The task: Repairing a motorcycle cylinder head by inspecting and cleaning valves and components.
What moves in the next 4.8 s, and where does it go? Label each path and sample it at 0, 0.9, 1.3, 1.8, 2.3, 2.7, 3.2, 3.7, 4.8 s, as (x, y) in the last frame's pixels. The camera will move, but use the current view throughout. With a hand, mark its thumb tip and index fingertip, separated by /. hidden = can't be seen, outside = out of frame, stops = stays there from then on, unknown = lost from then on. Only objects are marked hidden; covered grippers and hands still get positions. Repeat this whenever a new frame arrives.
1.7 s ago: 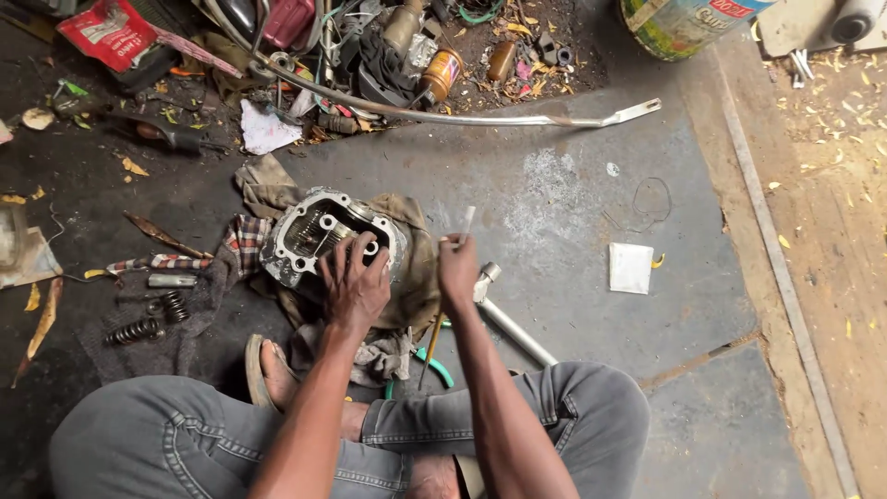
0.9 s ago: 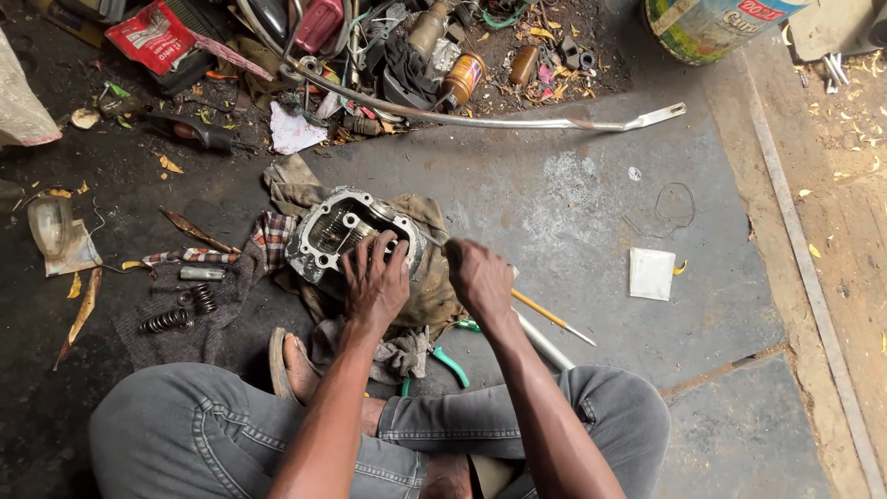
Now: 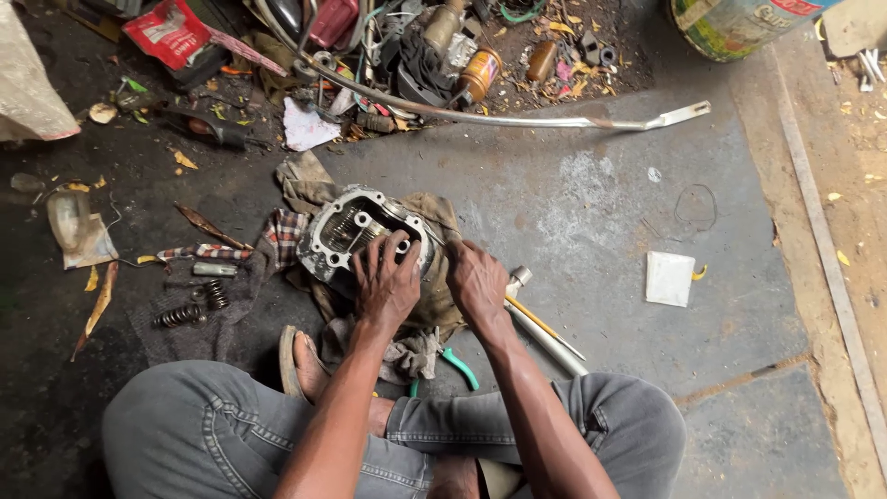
long thin yellow-handled scraper tool: (504, 294) (510, 279) (516, 268) (509, 275) (516, 271) (518, 282) (510, 294) (507, 298) (509, 290)
right hand: (453, 251)/(452, 249) (461, 247)/(450, 238) (457, 246)/(450, 240) (449, 248)/(447, 242) (451, 236)/(444, 230) (460, 254)/(449, 247) (454, 263)/(447, 252) (452, 259)/(443, 237) (461, 244)/(451, 237)

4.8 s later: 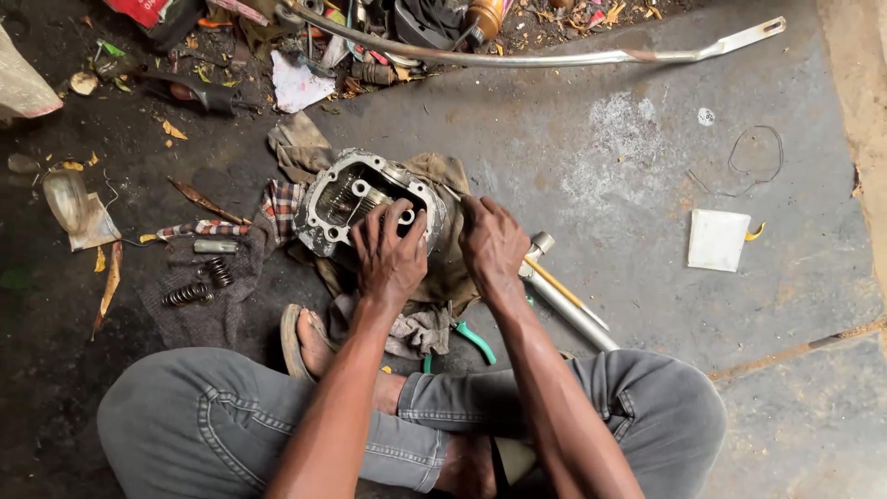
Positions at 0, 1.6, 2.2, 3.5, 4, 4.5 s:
long thin yellow-handled scraper tool: (528, 259) hidden (543, 347) hidden (539, 318) (540, 328)
left hand: (419, 236)/(421, 213) (539, 294)/(544, 274) (420, 285)/(414, 252) (424, 269)/(417, 236) (451, 288)/(433, 253) (429, 265)/(366, 225)
right hand: (473, 210)/(463, 202) (709, 308)/(708, 307) (487, 271)/(487, 262) (442, 276)/(445, 270) (540, 223)/(525, 234) (556, 229)/(538, 236)

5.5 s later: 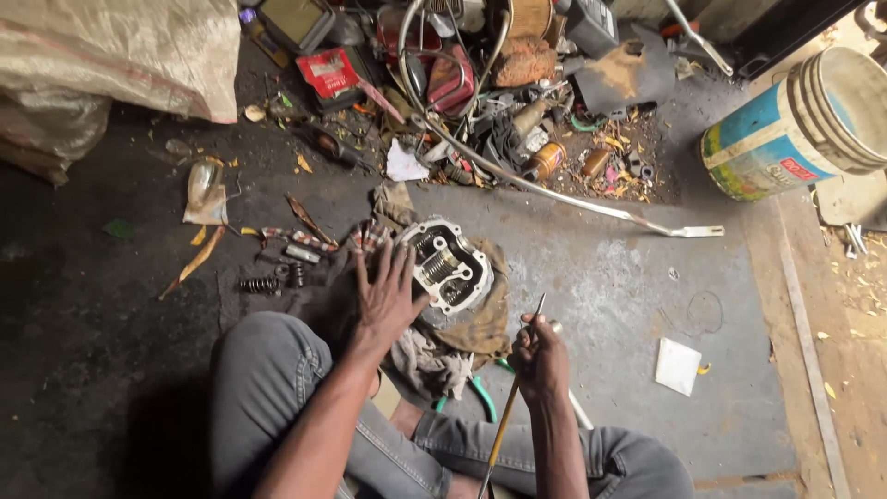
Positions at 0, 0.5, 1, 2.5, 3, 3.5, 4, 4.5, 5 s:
long thin yellow-handled scraper tool: (511, 398) (500, 390) (497, 379) (527, 352) stops
grey wiping rag: (432, 369) (432, 369) (432, 369) (477, 360) (511, 311) (502, 306) (505, 307) (499, 329) (493, 339)
left hand: (424, 280)/(385, 239) (423, 260)/(393, 225) (417, 255)/(403, 235) (448, 321)/(443, 331) (463, 334)/(458, 302) (454, 328)/(444, 300) (451, 328)/(433, 300) stops
right hand: (542, 317)/(526, 319) (526, 322)/(510, 324) (525, 314)/(510, 317) (499, 383)/(497, 382) (542, 281)/(534, 278) (508, 303)/(507, 268) (507, 308)/(501, 279) (495, 323)/(497, 296) (489, 334)/(490, 314)

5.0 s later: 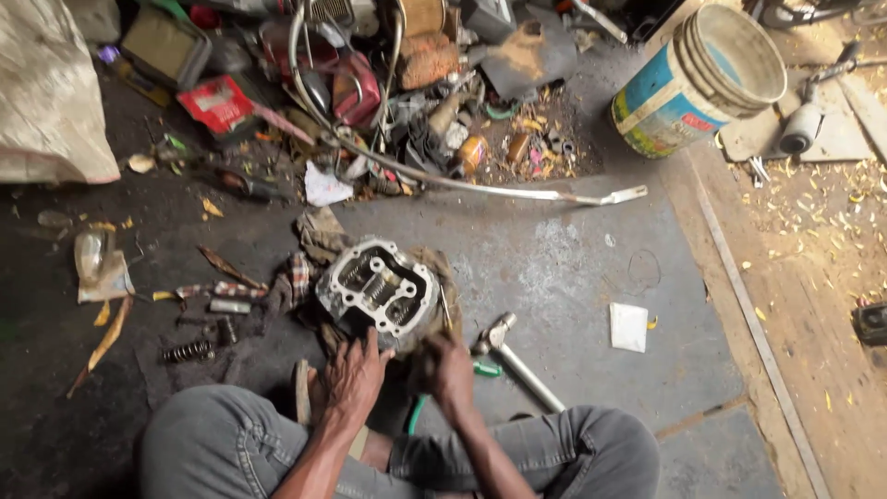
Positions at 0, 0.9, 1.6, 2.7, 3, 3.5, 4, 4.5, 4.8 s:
grey wiping rag: (423, 363) (401, 370) (393, 368) hidden hidden hidden (357, 325) (364, 315) (355, 315)
left hand: (390, 354)/(370, 327) (368, 344)/(369, 324) (367, 339)/(368, 324) (232, 340)/(207, 339) outside outside (366, 321)/(372, 326) (349, 285)/(340, 280) (323, 265)/(321, 267)
right hand: (428, 351)/(425, 331) (400, 356)/(399, 335) (388, 356)/(395, 346) (354, 322)/(354, 315) unknown

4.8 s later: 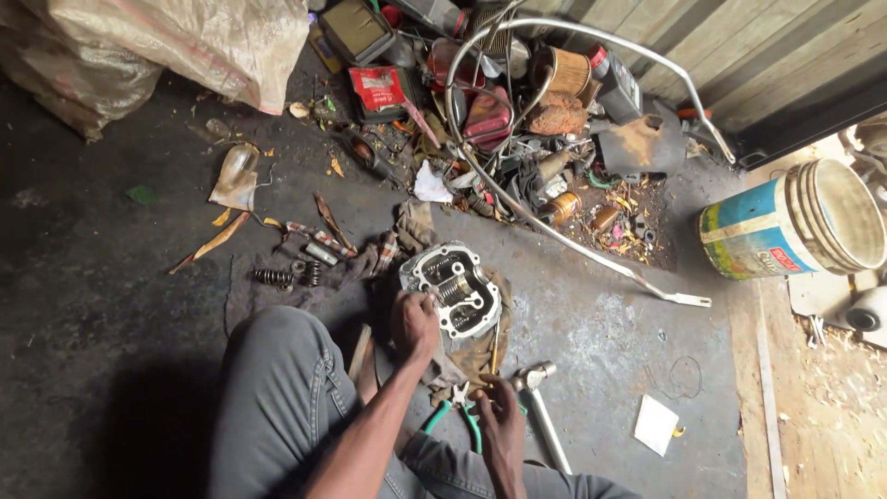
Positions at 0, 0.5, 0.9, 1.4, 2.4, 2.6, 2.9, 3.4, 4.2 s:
grey wiping rag: (438, 358) (405, 309) (406, 305) (405, 293) (403, 296) (410, 293) (412, 290) (420, 277) (432, 268)
left hand: (427, 296)/(423, 297) (424, 298)/(427, 293) (409, 259)/(406, 246) (416, 302)/(408, 282) (414, 298)/(411, 289) (419, 305)/(418, 304) (418, 314)/(418, 297) (431, 292)/(420, 279) (444, 263)/(441, 257)

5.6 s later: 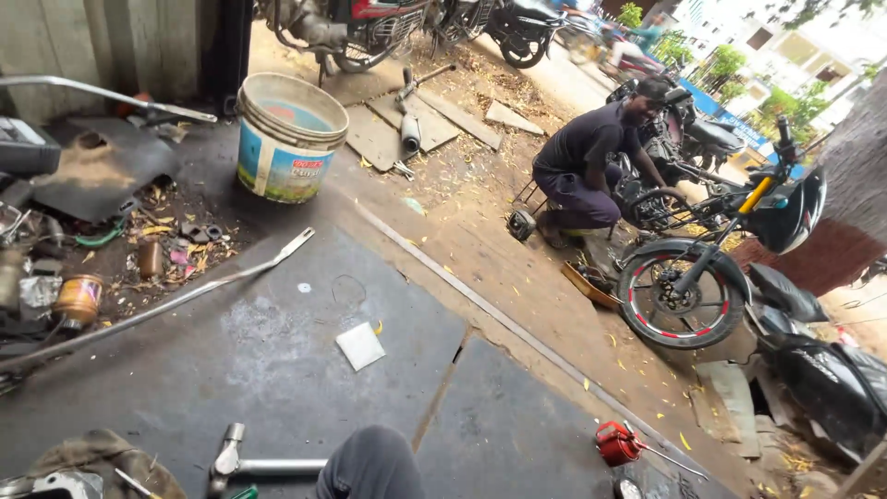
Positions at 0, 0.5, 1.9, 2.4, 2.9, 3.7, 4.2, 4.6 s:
grey wiping rag: hidden (171, 495) (4, 497) (5, 497) (53, 486) (68, 484) (159, 467) outside
left hand: (337, 334)/(349, 321) outside outside outside outside outside outside outside
right hand: (234, 498)/(245, 473) outside/(182, 492) (37, 479)/(3, 491) (36, 474)/outside (26, 496)/(48, 473) outside/(58, 472) (134, 468)/(153, 447) outside

